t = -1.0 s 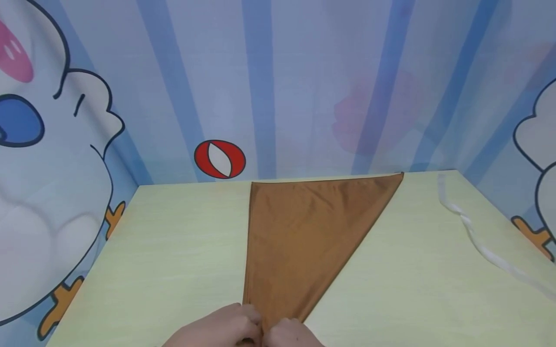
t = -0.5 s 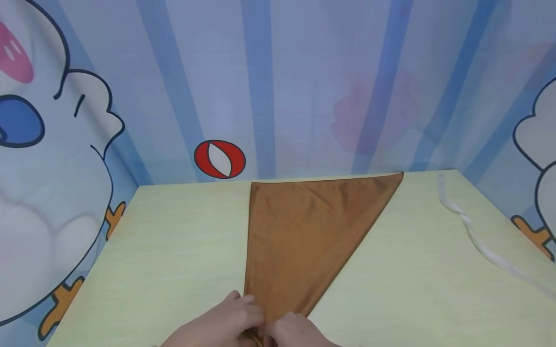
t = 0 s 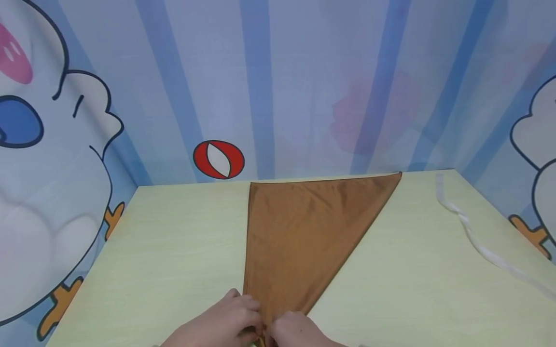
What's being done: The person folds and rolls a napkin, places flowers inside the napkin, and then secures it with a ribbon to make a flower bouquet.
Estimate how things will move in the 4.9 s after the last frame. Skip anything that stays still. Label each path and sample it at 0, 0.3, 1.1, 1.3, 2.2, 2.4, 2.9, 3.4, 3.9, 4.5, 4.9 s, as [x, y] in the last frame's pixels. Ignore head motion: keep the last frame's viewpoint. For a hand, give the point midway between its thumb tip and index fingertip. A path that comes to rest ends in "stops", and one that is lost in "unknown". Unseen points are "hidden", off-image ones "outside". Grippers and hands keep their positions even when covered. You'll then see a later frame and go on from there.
left hand: [260, 324] [260, 324] [261, 317] [259, 317] [261, 315] [262, 314] [265, 310] [262, 310] [267, 307] [262, 306] [266, 303]
right hand: [272, 338] [276, 336] [272, 329] [273, 328] [275, 327] [275, 327] [276, 327] [278, 324] [283, 324] [287, 325] [287, 322]

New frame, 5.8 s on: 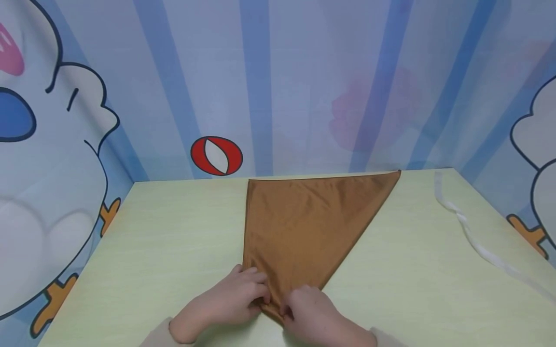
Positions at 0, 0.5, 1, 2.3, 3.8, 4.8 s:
left hand: [264, 296] [267, 291] [265, 290] [268, 283] [271, 277] [273, 272]
right hand: [284, 307] [287, 311] [284, 302] [288, 296] [294, 297] [293, 288]

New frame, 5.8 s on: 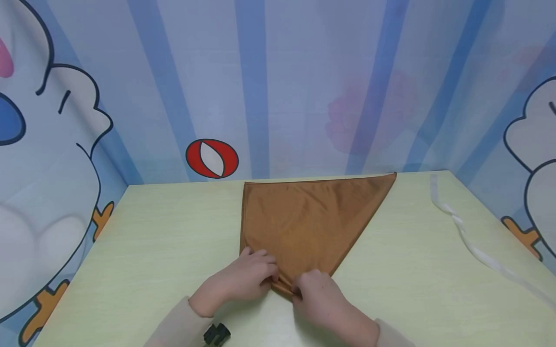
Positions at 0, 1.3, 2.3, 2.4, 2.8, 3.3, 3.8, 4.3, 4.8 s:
left hand: [272, 274] [271, 271] [279, 263] stops
right hand: [293, 288] [298, 286] [299, 279] [299, 280] [300, 278] stops

